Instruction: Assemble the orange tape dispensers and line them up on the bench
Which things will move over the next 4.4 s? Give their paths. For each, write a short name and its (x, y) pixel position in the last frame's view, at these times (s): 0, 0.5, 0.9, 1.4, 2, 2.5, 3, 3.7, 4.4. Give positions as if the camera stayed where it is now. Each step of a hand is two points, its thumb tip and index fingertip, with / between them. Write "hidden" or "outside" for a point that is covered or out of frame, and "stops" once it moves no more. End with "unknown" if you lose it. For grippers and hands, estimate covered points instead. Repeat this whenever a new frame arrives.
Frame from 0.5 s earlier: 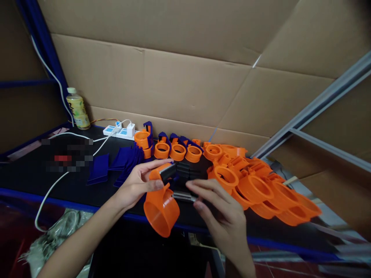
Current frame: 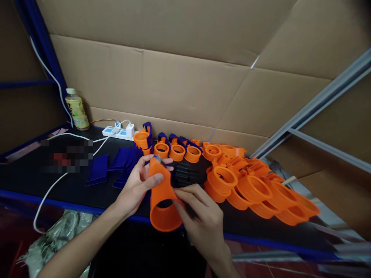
orange tape dispenser: (163, 199) (155, 212) (130, 172) (128, 171) (149, 189) (149, 189) (160, 192) (166, 201) (169, 201)
blue plastic flap: hidden hidden hidden (149, 184) (174, 170) (180, 165) (170, 172) (181, 204) (181, 212)
left hand: (162, 171)/(160, 157) (142, 164)/(162, 163) (118, 137)/(139, 138) (115, 138)/(137, 138) (147, 156)/(158, 152) (152, 158)/(159, 152) (155, 160)/(153, 156) (174, 207)/(171, 164) (170, 228)/(177, 175)
right hand: (177, 196)/(172, 193) (160, 199)/(152, 202) (143, 205)/(137, 197) (160, 189)/(158, 190) (178, 183)/(179, 172) (182, 182)/(185, 164) (177, 189)/(176, 169) (182, 189)/(179, 178) (183, 195)/(182, 192)

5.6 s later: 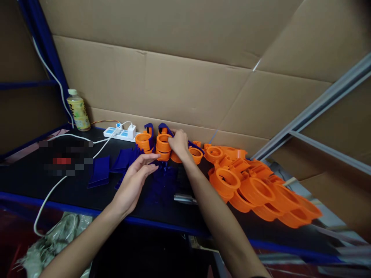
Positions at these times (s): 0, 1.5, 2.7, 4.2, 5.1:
orange tape dispenser: (226, 179) (226, 179) (226, 176) (158, 202) (158, 204)
left hand: (155, 164)/(158, 157) (161, 167)/(167, 166) (162, 168)/(169, 167) (165, 169)/(166, 160) (166, 171)/(167, 162)
right hand: (171, 136)/(169, 129) (166, 138)/(168, 132) (217, 175)/(222, 166) (189, 197)/(180, 194) (190, 194)/(180, 193)

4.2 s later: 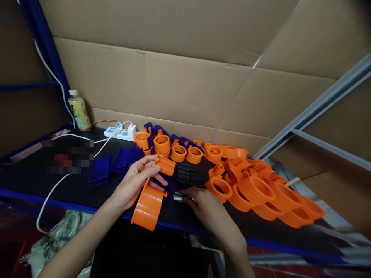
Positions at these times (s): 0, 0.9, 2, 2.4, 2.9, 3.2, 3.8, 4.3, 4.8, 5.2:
orange tape dispenser: (152, 198) (153, 200) (160, 224) (156, 214) (152, 205) (155, 207) (163, 214) (151, 201) (148, 202) (147, 203)
serrated metal blade: (180, 198) (180, 198) (181, 183) (177, 175) (170, 165) (170, 166) (175, 173) (156, 157) hidden hidden
black plastic roller: hidden hidden hidden hidden (201, 191) (200, 186) (174, 177) (159, 162) (158, 163) (159, 165)
left hand: (163, 167)/(164, 159) (164, 169)/(165, 161) (182, 195)/(181, 183) (173, 179)/(175, 170) (164, 170)/(167, 163) (167, 171)/(168, 165) (177, 181)/(177, 171) (157, 159)/(161, 166) stops
right hand: (188, 196)/(180, 192) (189, 193)/(179, 192) (185, 185)/(182, 177) (198, 180)/(193, 175) (205, 196)/(198, 188) (200, 187)/(197, 182) (185, 190)/(176, 179) (184, 185)/(174, 180) (170, 186)/(168, 184) (172, 185)/(170, 184)

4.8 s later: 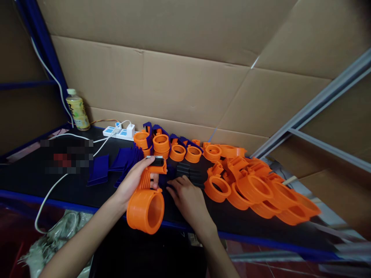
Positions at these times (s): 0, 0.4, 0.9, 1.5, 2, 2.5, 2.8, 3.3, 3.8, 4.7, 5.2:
orange tape dispenser: (147, 201) (147, 202) (147, 202) (156, 209) (154, 209) (153, 211) (152, 215) (152, 219) (156, 224) (168, 205) (157, 197)
serrated metal blade: hidden hidden hidden (163, 164) (163, 165) (163, 165) (167, 169) (166, 170) (167, 174) hidden hidden
black plastic roller: (158, 162) (159, 164) (159, 164) (166, 170) (166, 172) (165, 171) (168, 175) (165, 177) (166, 180) hidden hidden
small blue end cap: hidden (167, 185) (166, 183) (178, 176) (175, 180) (182, 175) (181, 182) (174, 185) (174, 188) (150, 169) (135, 157)
left hand: (155, 157)/(158, 165) (157, 158)/(160, 164) (157, 158)/(160, 165) (164, 165)/(167, 166) (167, 166)/(166, 168) (165, 164)/(167, 167) (167, 167)/(169, 170) (171, 184)/(171, 173) (173, 185)/(173, 177) (162, 174)/(166, 157) (134, 153)/(161, 154)
right hand: (169, 186)/(167, 184) (171, 184)/(169, 183) (170, 184)/(167, 182) (182, 175)/(177, 167) (177, 186)/(170, 170) (185, 182)/(185, 166) (181, 187)/(183, 169) (177, 191)/(175, 169) (179, 193)/(174, 175) (176, 198)/(171, 194) (176, 186)/(167, 189)

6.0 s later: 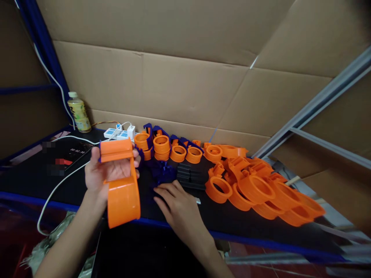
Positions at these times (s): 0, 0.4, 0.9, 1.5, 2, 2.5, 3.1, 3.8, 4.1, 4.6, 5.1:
orange tape dispenser: (122, 188) (104, 183) (115, 178) (117, 177) (150, 181) (155, 187) (157, 189) (160, 213) (161, 210) (165, 196) (162, 174)
serrated metal blade: hidden hidden hidden hidden hidden hidden hidden (152, 204) (152, 202) (159, 189) hidden
small blue end cap: (100, 152) (85, 143) (102, 142) (103, 143) (128, 155) (137, 161) (142, 166) (150, 233) (150, 230) (157, 210) hidden
blue plastic flap: hidden (132, 160) (133, 151) (134, 137) (160, 161) (161, 165) (164, 168) (176, 226) (175, 224) (177, 207) hidden
left hand: (95, 144)/(130, 142) (80, 130)/(120, 135) (100, 133)/(128, 136) (103, 133)/(129, 138) (138, 150)/(144, 145) (146, 157)/(148, 153) (152, 166)/(149, 156) (162, 263)/(172, 189) (163, 261)/(172, 188) (173, 226)/(171, 175) (151, 160)/(153, 149)
right hand: (156, 196)/(153, 190) (132, 167)/(139, 159) (133, 154)/(138, 145) (140, 146)/(141, 127) (172, 169)/(166, 157) (173, 179)/(164, 170) (173, 185)/(166, 178) (181, 206)/(183, 207) (180, 201)/(182, 202) (180, 189)/(178, 189) (184, 166)/(179, 155)

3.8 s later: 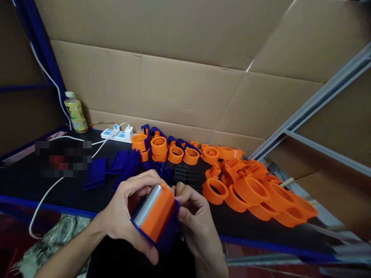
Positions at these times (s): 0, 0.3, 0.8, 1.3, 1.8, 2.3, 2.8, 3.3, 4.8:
orange tape dispenser: (155, 215) (157, 212) (160, 198) (155, 176) (174, 143) stops
serrated metal blade: (147, 205) (148, 204) (155, 191) hidden hidden hidden hidden hidden hidden
small blue end cap: (145, 236) (145, 232) (153, 212) hidden hidden hidden hidden hidden hidden
blue plastic flap: (170, 229) (170, 227) (172, 209) hidden (174, 132) stops
orange tape dispenser: (210, 154) (210, 154) (210, 154) (210, 154) (210, 154) (210, 154) (210, 154) (207, 153) (134, 201)
left hand: (156, 266)/(168, 191) (158, 264)/(168, 189) (168, 228)/(167, 176) (148, 162)/(150, 150) (162, 178)/(173, 175) (167, 185)/(176, 186) (169, 187)/(178, 189) (171, 188)/(180, 190) (150, 160)/(157, 160)
right hand: (177, 208)/(179, 208) (175, 203)/(178, 204) (176, 191)/(174, 191) (181, 168)/(176, 156) (182, 140)/(182, 139) (180, 140)/(183, 139) (191, 136)/(194, 138) (207, 146)/(210, 142) (183, 200)/(175, 198)

